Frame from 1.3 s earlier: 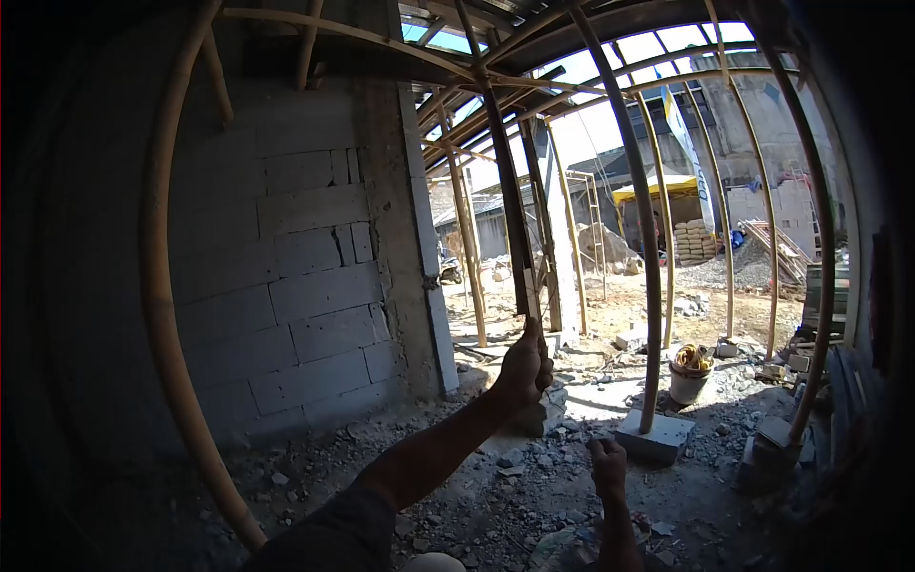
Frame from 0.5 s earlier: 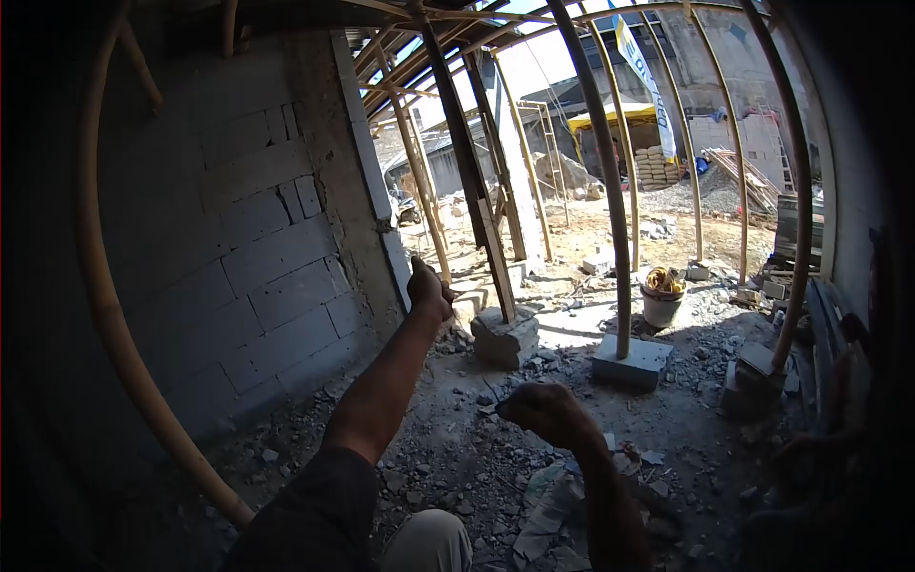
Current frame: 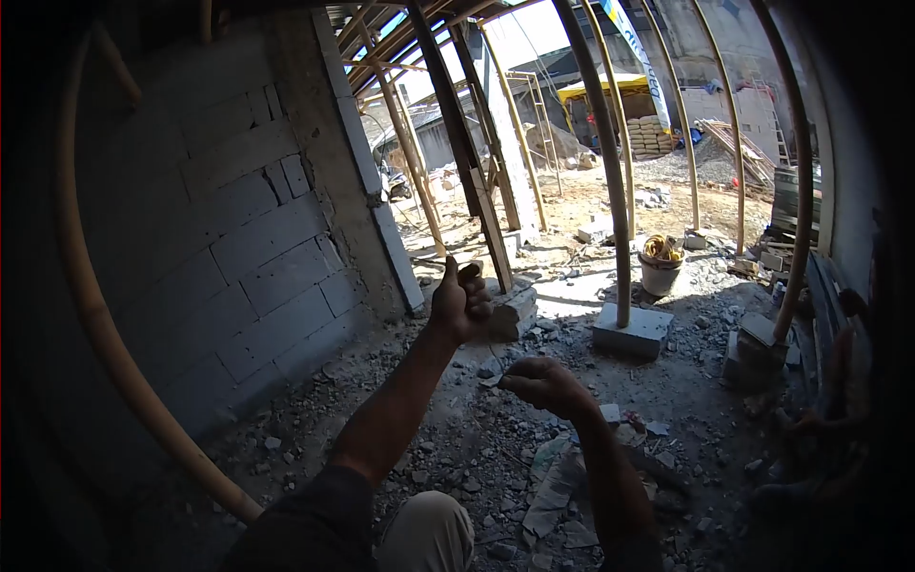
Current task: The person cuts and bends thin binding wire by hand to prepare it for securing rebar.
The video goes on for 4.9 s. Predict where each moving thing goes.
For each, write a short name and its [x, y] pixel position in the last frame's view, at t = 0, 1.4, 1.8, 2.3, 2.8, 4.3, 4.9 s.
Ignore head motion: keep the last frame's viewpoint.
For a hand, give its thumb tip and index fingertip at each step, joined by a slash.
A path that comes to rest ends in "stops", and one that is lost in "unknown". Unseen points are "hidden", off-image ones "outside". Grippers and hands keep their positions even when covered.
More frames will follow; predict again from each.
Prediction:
thin binding wire strand: [488, 339] [474, 353] [472, 336] [465, 341] [468, 346] [483, 399] [473, 402]
left hand: [449, 257]/[471, 273] [442, 288]/[455, 309] [429, 277]/[440, 296] [421, 289]/[432, 308] [414, 325]/[429, 331] [441, 356]/[452, 371] [438, 360]/[447, 373]
right hand: [506, 380]/[506, 385] [497, 418]/[487, 418] [536, 363]/[523, 371] [532, 360]/[524, 371] [554, 343]/[554, 350] [501, 445]/[511, 444] [510, 425]/[520, 425]

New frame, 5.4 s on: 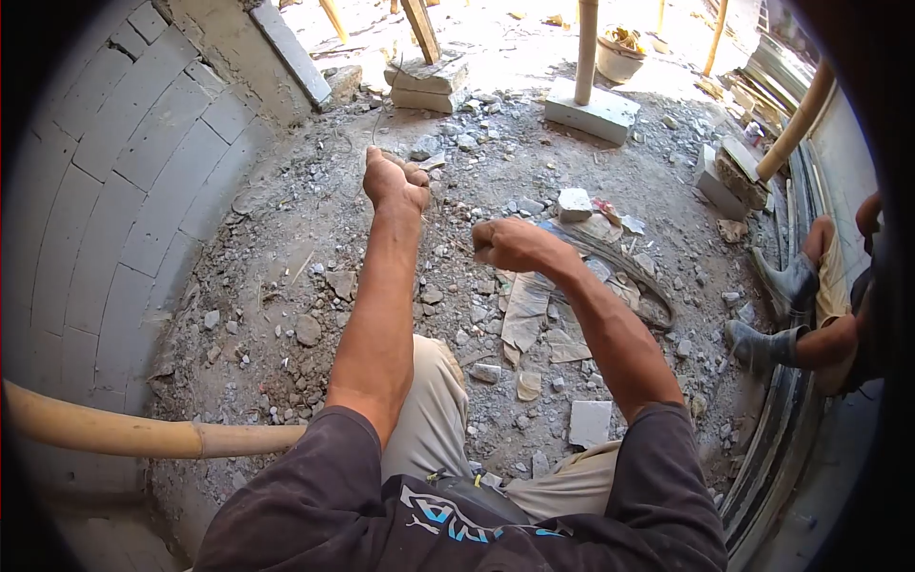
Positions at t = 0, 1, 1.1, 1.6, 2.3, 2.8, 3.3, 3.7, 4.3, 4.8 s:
thin binding wire strand: [429, 197] [442, 177] [444, 177] [426, 171] [400, 162] [412, 159] [420, 156] [436, 204] [446, 252] [422, 252]
left hand: [367, 150]/[385, 168] [396, 157]/[434, 153] [403, 152]/[435, 158] [405, 160]/[423, 176] [400, 163]/[415, 179] [410, 157]/[428, 177] [401, 139]/[412, 164] [346, 143]/[378, 148] [398, 135]/[420, 161] [423, 249]/[412, 267]
right hand: [479, 253]/[485, 247] [496, 227]/[506, 231] [494, 229]/[500, 235] [478, 218]/[489, 222] [475, 225]/[483, 220] [492, 191]/[501, 193] [493, 207]/[505, 211] [533, 271]/[538, 269] [475, 354]/[478, 348] [507, 367]/[508, 367]

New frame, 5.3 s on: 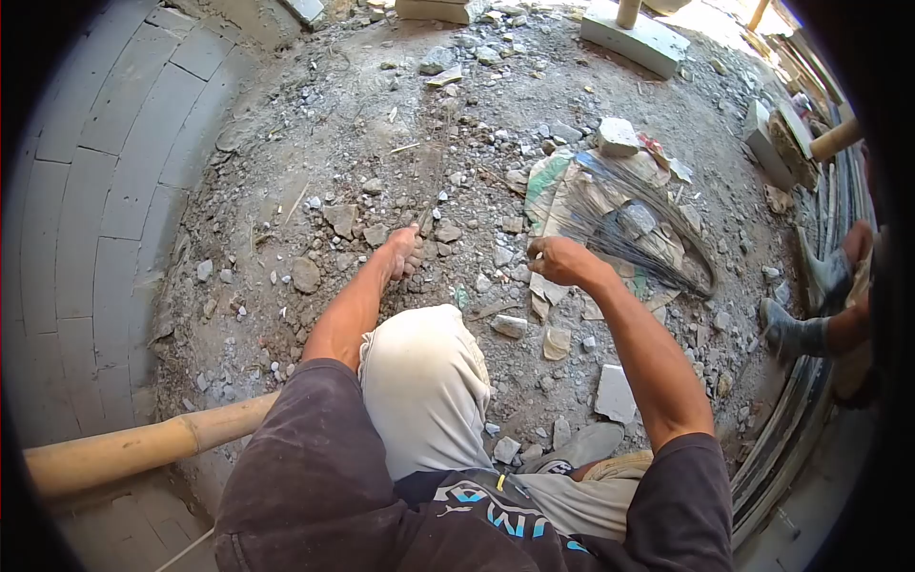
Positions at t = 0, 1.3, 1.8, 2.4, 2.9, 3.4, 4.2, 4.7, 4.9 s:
thin binding wire strand: [427, 212] [485, 275] [483, 277] hidden hidden hidden hidden hidden hidden
looped bundle of binding wire: [640, 229] [640, 229] [640, 229] [640, 229] [640, 229] [640, 229] [640, 229] [663, 242] [720, 254]
left hand: [417, 223]/[410, 243] [458, 303]/[430, 340] [446, 318]/[422, 353] [431, 335]/[411, 370] [424, 360]/[408, 393] [423, 314]/[409, 347] [400, 252]/[380, 249] [685, 230]/[660, 212] [743, 281]/[718, 255]
right hand: [532, 267]/[535, 259] [597, 118]/[585, 113] [624, 105]/[622, 101] [642, 115]/[638, 107] [627, 109]/[613, 110] [598, 85]/[586, 100] [731, 297]/[729, 303] [692, 280]/[700, 292] [732, 274]/[736, 271]

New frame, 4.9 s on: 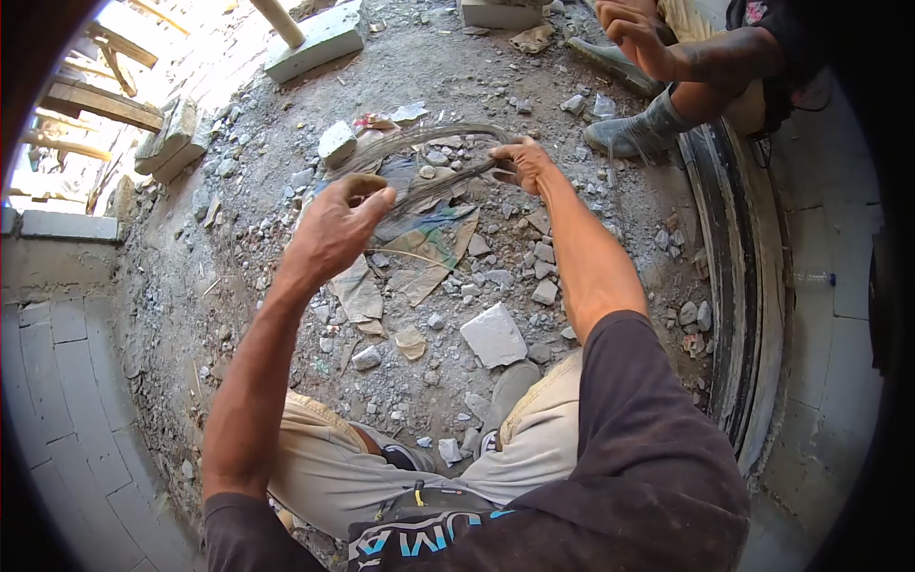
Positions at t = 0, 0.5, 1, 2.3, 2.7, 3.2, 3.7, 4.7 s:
looped bundle of binding wire: [429, 164] [314, 169] [248, 204] [245, 204] [246, 202] [250, 198] [252, 188] [290, 179]
thin binding wire strand: hidden hidden hidden hidden hidden hidden [245, 168] [351, 124]
left hand: [394, 192]/[379, 188] [348, 159]/[345, 143] [251, 174]/[259, 161] [240, 180]/[239, 169] [240, 182]/[238, 173] [239, 184]/[235, 173] [238, 173]/[238, 164] [309, 191]/[304, 186]
right hand: [492, 154]/[502, 144] [355, 138]/[356, 128] [262, 158]/[285, 125] [257, 168]/[261, 167] [250, 174]/[257, 174] [252, 169]/[258, 172] [248, 160]/[260, 167] [363, 84]/[356, 87]

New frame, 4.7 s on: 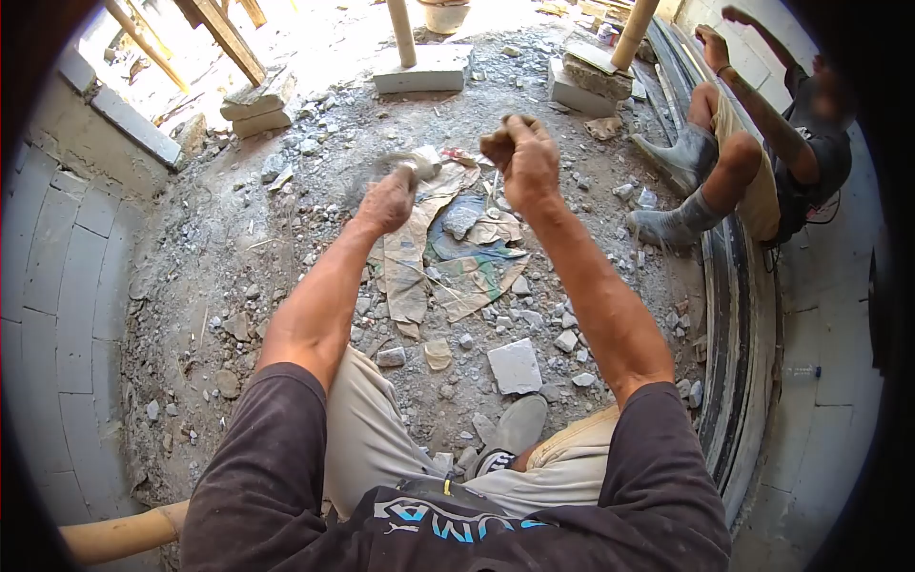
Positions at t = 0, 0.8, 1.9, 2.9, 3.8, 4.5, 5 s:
looped bundle of binding wire: [393, 172] [422, 239] [422, 239] hidden hidden hidden hidden
thin binding wire strand: [493, 143] [370, 170] [262, 199] [236, 171] [237, 254] [250, 212] [262, 193]
left hand: [417, 185]/[412, 180] [321, 117]/[330, 115] [151, 174]/[157, 168] [155, 222]/[156, 226] [168, 252]/[170, 253] [190, 179]/[204, 190] [188, 181]/[196, 199]
right hand: [513, 119]/[506, 120] [385, 175]/[386, 174] [370, 207]/[371, 223] [353, 83]/[349, 98] [342, 247]/[352, 255] [302, 207]/[315, 212] [324, 182]/[329, 180]

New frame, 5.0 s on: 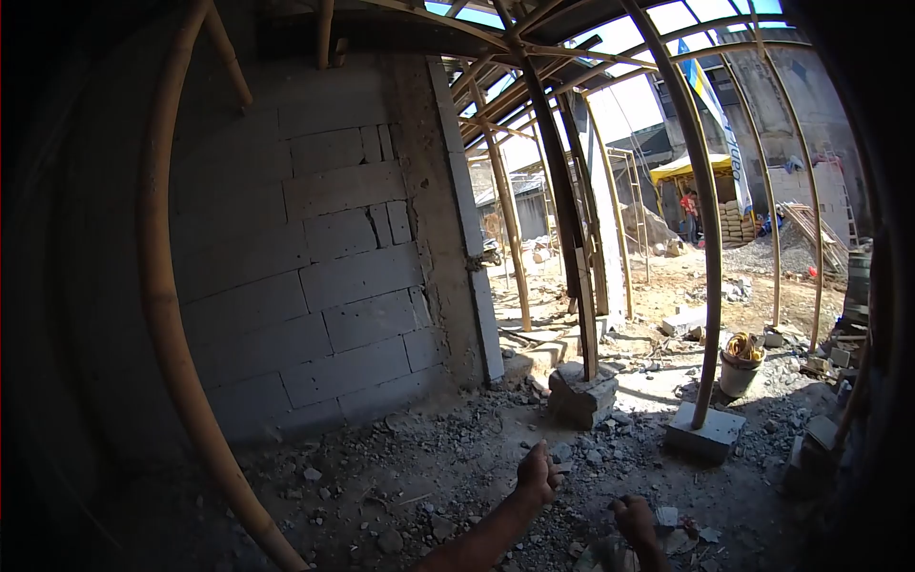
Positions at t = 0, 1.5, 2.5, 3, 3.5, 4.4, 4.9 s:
thin binding wire strand: [572, 486] [576, 504] [552, 506] [567, 502] [575, 498] [565, 501] [555, 500]
left hand: [539, 441]/[537, 457] [558, 443]/[554, 460] [535, 444]/[537, 459] [553, 440]/[567, 450] [563, 439]/[562, 461] [546, 437]/[548, 455] [536, 438]/[540, 455]
right hand: [609, 506]/[610, 505] [595, 537]/[598, 533] [557, 568]/[559, 568] [567, 547]/[571, 553] [606, 530]/[602, 535] [578, 556]/[576, 561] [590, 554]/[582, 561]

